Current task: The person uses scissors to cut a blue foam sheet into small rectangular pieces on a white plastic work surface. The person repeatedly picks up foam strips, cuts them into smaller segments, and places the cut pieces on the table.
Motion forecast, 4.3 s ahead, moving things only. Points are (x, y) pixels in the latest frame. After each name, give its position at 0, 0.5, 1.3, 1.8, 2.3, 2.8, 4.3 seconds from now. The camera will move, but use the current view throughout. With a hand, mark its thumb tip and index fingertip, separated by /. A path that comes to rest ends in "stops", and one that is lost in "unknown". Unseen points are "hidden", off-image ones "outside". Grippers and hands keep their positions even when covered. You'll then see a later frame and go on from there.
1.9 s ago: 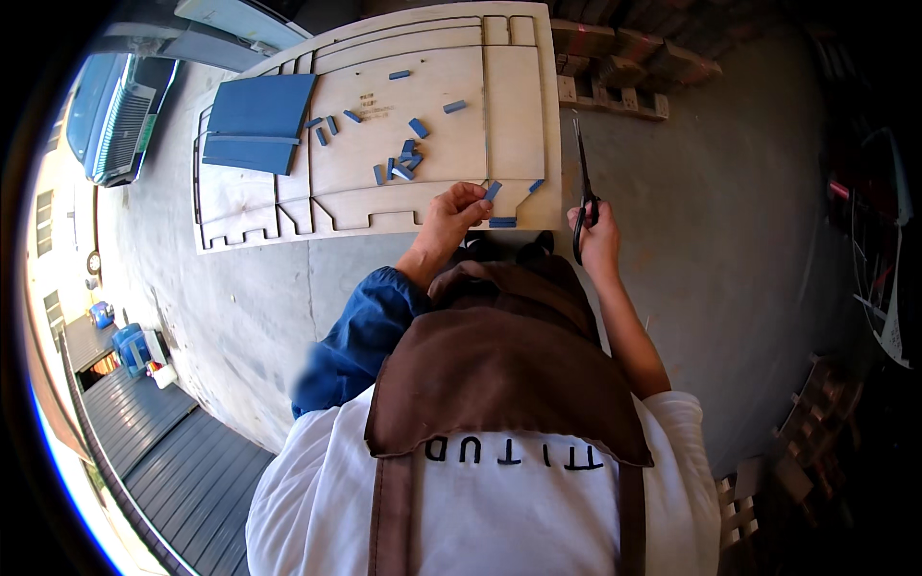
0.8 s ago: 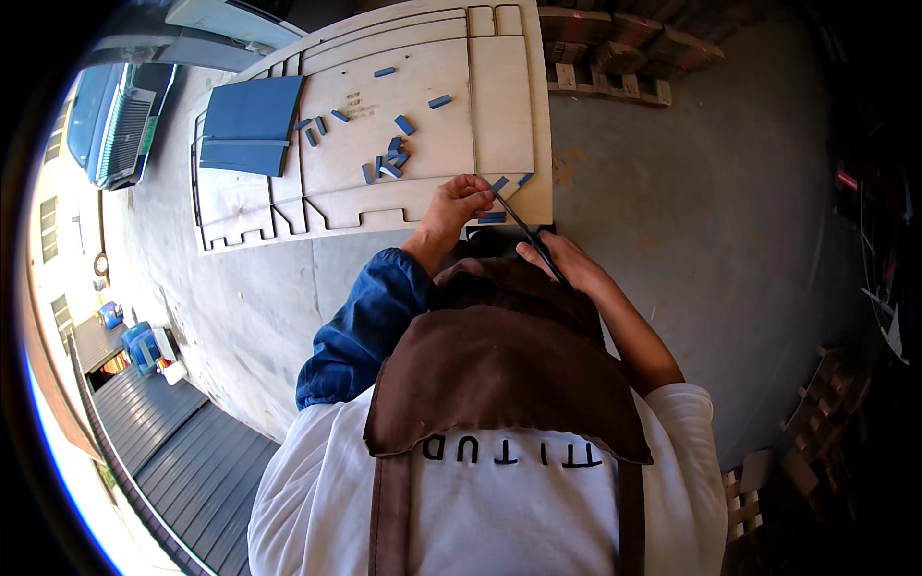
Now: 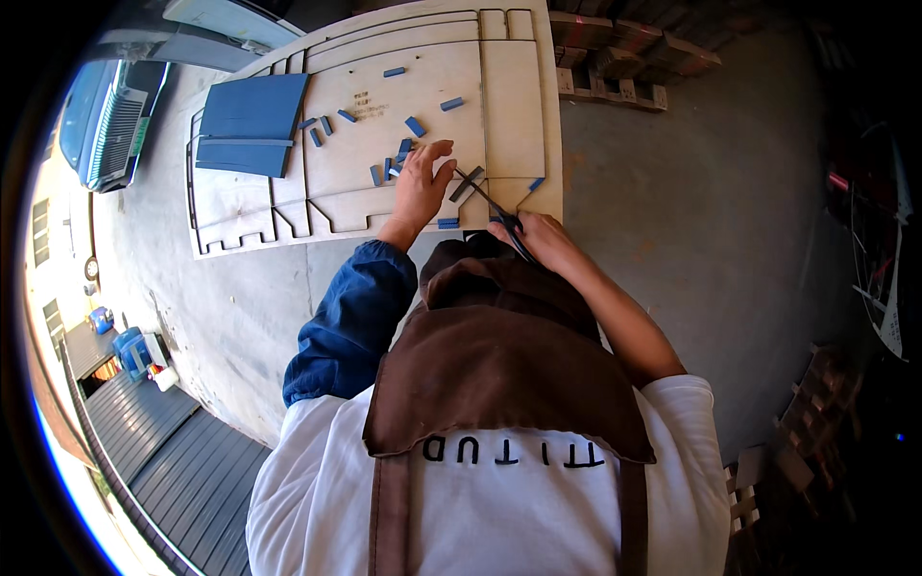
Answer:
black scissors: (501, 215) (499, 190) (539, 170) (614, 208) (590, 207) (565, 196) (549, 210)
small blue foam piece: (474, 174) (471, 151) (518, 188) (516, 190) hidden hidden (522, 199)
small blue foam piece: (458, 192) (445, 192) (424, 192) (424, 192) (424, 192) (424, 192) (542, 221)
left hand: (453, 163)/(450, 150) (463, 150)/(465, 145) (512, 184)/(513, 180) (514, 195)/(510, 185) (514, 197)/(512, 187) (517, 199)/(516, 192) (527, 225)/(532, 225)
right hand: (491, 228)/(517, 237) (488, 209)/(522, 209) (527, 195)/(542, 187) (600, 227)/(615, 230) (574, 227)/(590, 229) (551, 216)/(566, 218) (541, 239)/(559, 223)

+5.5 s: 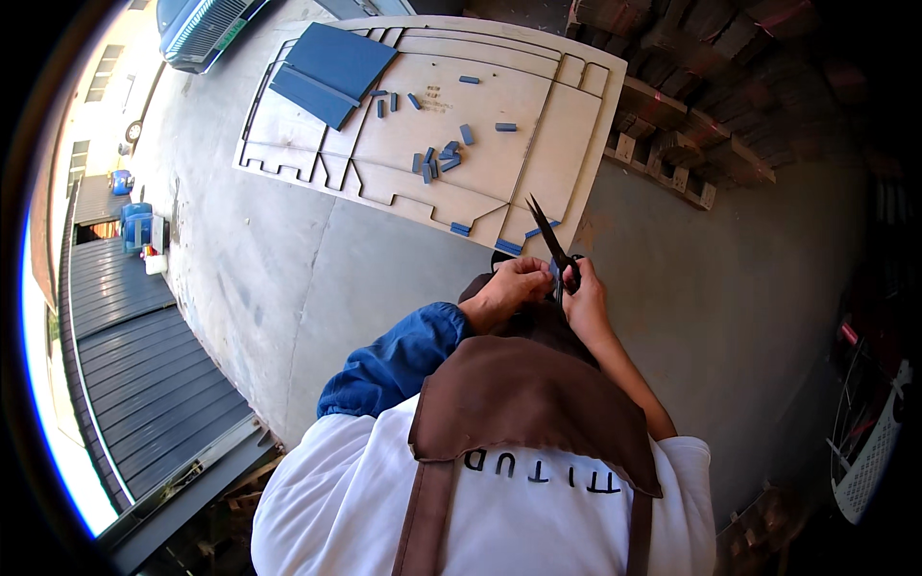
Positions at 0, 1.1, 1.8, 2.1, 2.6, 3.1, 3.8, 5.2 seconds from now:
black scissors: (558, 256) (652, 250) (610, 258) (607, 254) (559, 214) (525, 187) (554, 192) (589, 254)
small blue foam piece: (553, 269) (521, 212) (487, 219) (502, 228) (477, 229) (451, 240) (475, 227) (566, 216)
left hand: (549, 274)/(550, 274) (511, 219)/(514, 216) (479, 228)/(474, 222) (496, 236)/(493, 226) (475, 242)/(474, 233) (460, 252)/(463, 249) (484, 242)/(486, 238) (569, 228)/(563, 210)
right hand: (562, 277)/(570, 270) (639, 268)/(647, 272) (596, 278)/(608, 281) (590, 273)/(603, 277) (547, 241)/(580, 232) (520, 221)/(551, 195) (542, 224)/(565, 219) (578, 275)/(596, 272)

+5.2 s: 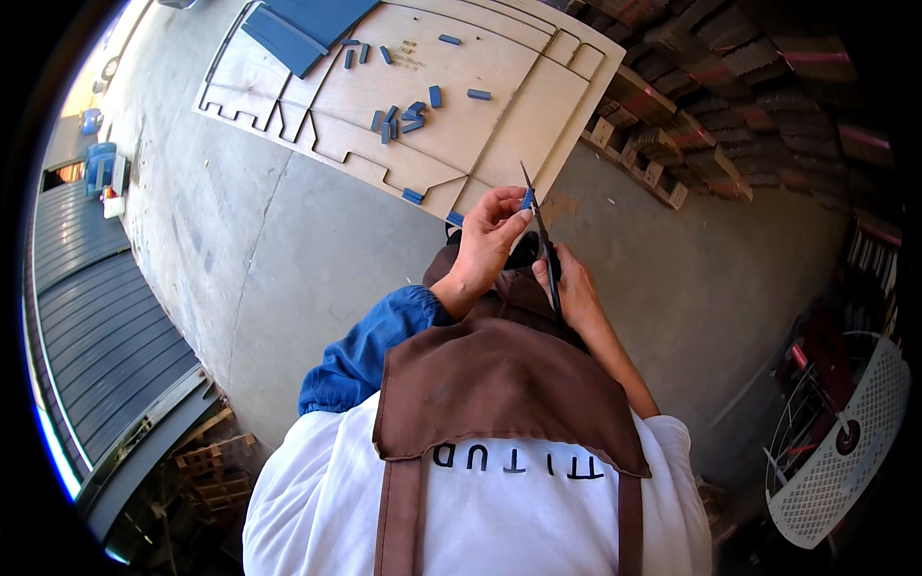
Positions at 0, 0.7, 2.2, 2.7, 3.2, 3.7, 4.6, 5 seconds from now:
black scissors: (546, 242) (571, 253) (626, 251) (616, 245) (614, 244) (603, 237) (550, 194) (560, 208)
small blue foam piece: (527, 200) (565, 208) (476, 205) (466, 183) stops
left hand: (529, 213)/(526, 193) (563, 217)/(556, 204) (471, 214)/(467, 209) (460, 196)/(454, 191) (461, 194)/(455, 191) (441, 193)/(439, 188) (446, 149)/(445, 147) (487, 101)/(494, 93)
right hand: (531, 262)/(550, 261) (554, 268)/(568, 271) (616, 249)/(618, 276) (606, 245)/(604, 267) (603, 247)/(600, 268) (586, 239)/(590, 257) (530, 209)/(543, 218) (538, 213)/(550, 224)

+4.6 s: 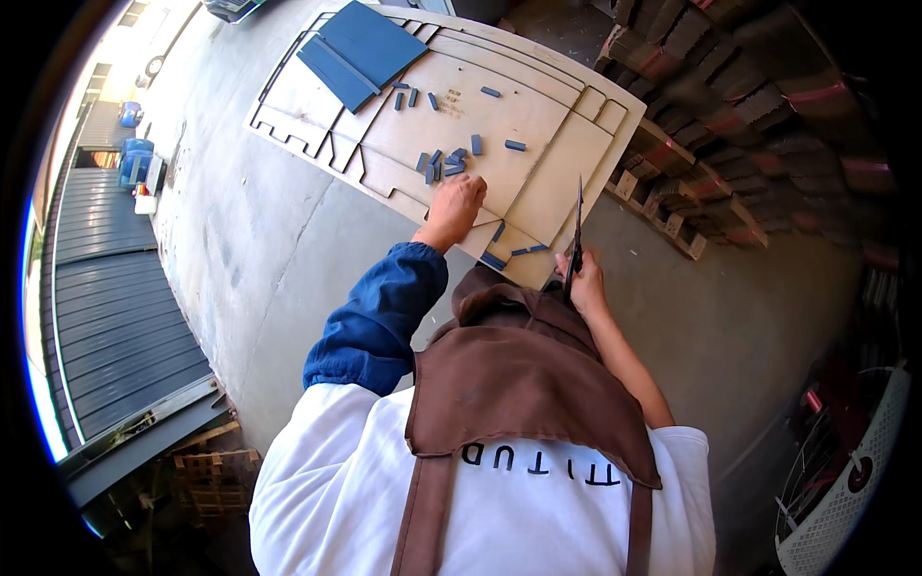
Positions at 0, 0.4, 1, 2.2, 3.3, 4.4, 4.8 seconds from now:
black scissors: (576, 242) (585, 255) (542, 211) (585, 279) (498, 254) (535, 254) (528, 279)
small blue foam piece: (516, 145) (530, 143) (518, 214) (480, 252) (492, 263) (502, 258) (509, 272)
small white backing strip: hidden hidden hidden (562, 285) (499, 210) stops
left hand: (484, 195)/(483, 193) (522, 152)/(529, 145) (523, 213)/(525, 213) (479, 251)/(485, 252) (484, 255)/(487, 248) (494, 263)/(496, 256) (512, 279)/(514, 274)
right hand: (557, 255)/(569, 264) (565, 259)/(575, 270) (516, 232)/(533, 227) (562, 293)/(567, 290) (502, 272)/(513, 259) (548, 273)/(560, 255) (525, 294)/(541, 277)

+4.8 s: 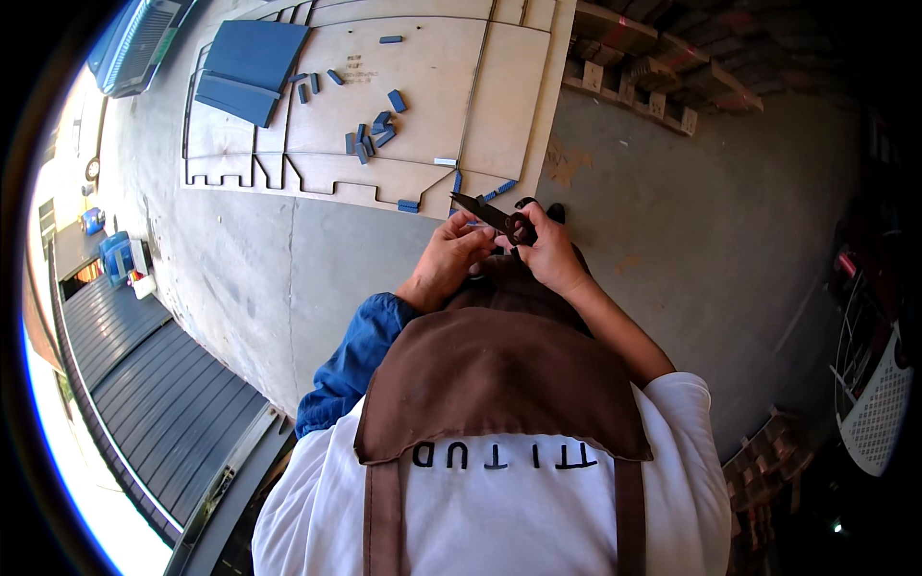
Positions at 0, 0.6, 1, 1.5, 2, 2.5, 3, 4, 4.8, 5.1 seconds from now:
black scissors: (506, 223) (504, 227) (501, 225) (622, 221) (591, 249) (618, 235) (611, 226) (576, 226) (577, 220) (581, 226)
small blue foam piece: (480, 226) (491, 223) (499, 221) (509, 218) (515, 207) (505, 161) (563, 167) (572, 182) (565, 185) (573, 186)
left hand: (487, 230)/(488, 223) (495, 230)/(496, 217) (500, 229)/(500, 213) (499, 224)/(498, 215) (506, 214)/(505, 204) (502, 169)/(498, 160) (541, 163)/(538, 165) (561, 184)/(558, 188) (563, 196)/(554, 183) (565, 191)/(559, 183)
right hand: (508, 240)/(518, 217) (516, 240)/(523, 221) (519, 236)/(525, 219) (606, 231)/(624, 233) (587, 260)/(595, 271) (617, 240)/(623, 264) (599, 250)/(616, 245) (565, 244)/(568, 252) (559, 251)/(585, 256) (566, 250)/(585, 260)

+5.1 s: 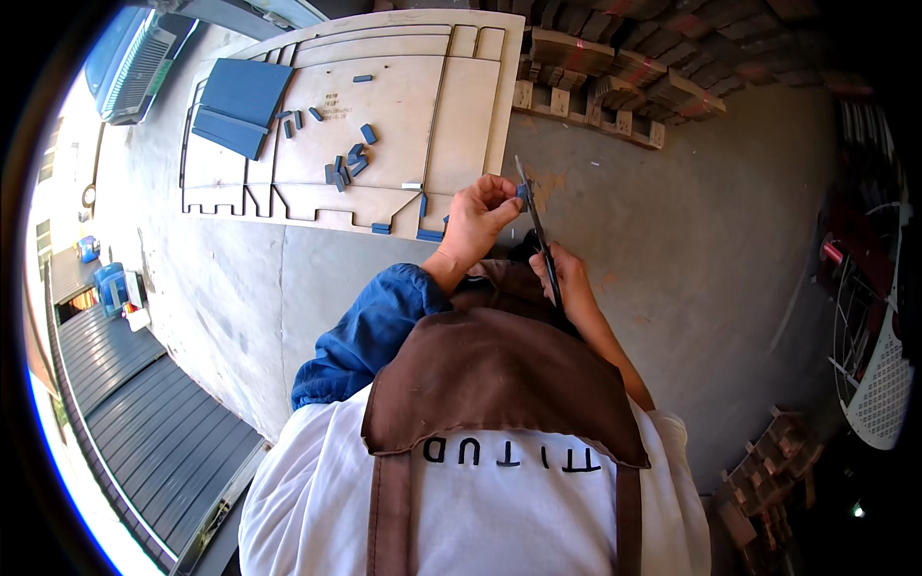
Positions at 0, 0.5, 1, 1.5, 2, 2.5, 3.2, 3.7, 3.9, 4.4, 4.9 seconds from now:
black scissors: (540, 235) (587, 262) (559, 310) (556, 310) (555, 311) (521, 221) (508, 206) (518, 206) (518, 200) (547, 202) (480, 182)
small blue foam piece: (521, 193) (480, 177) (480, 189) (477, 193) (479, 190) (481, 187) (480, 188) (480, 188) (480, 188) (480, 188) hidden
left hand: (518, 201)/(513, 195) (466, 180)/(476, 174) (470, 185)/(480, 186) (468, 186)/(479, 188) (472, 189)/(483, 192) (469, 185)/(476, 175) (475, 181)/(478, 172) (456, 168)/(458, 162) (364, 123)/(367, 118) (361, 164)/(357, 159) (415, 200)/(410, 195)
right hand: (527, 257)/(547, 267) (573, 261)/(578, 289) (546, 308)/(540, 327) (545, 310)/(538, 328) (541, 309)/(534, 326) (498, 235)/(514, 244) (490, 222)/(505, 222) (497, 221)/(511, 224) (499, 219)/(515, 221) (529, 216)/(541, 222) (458, 206)/(476, 204)

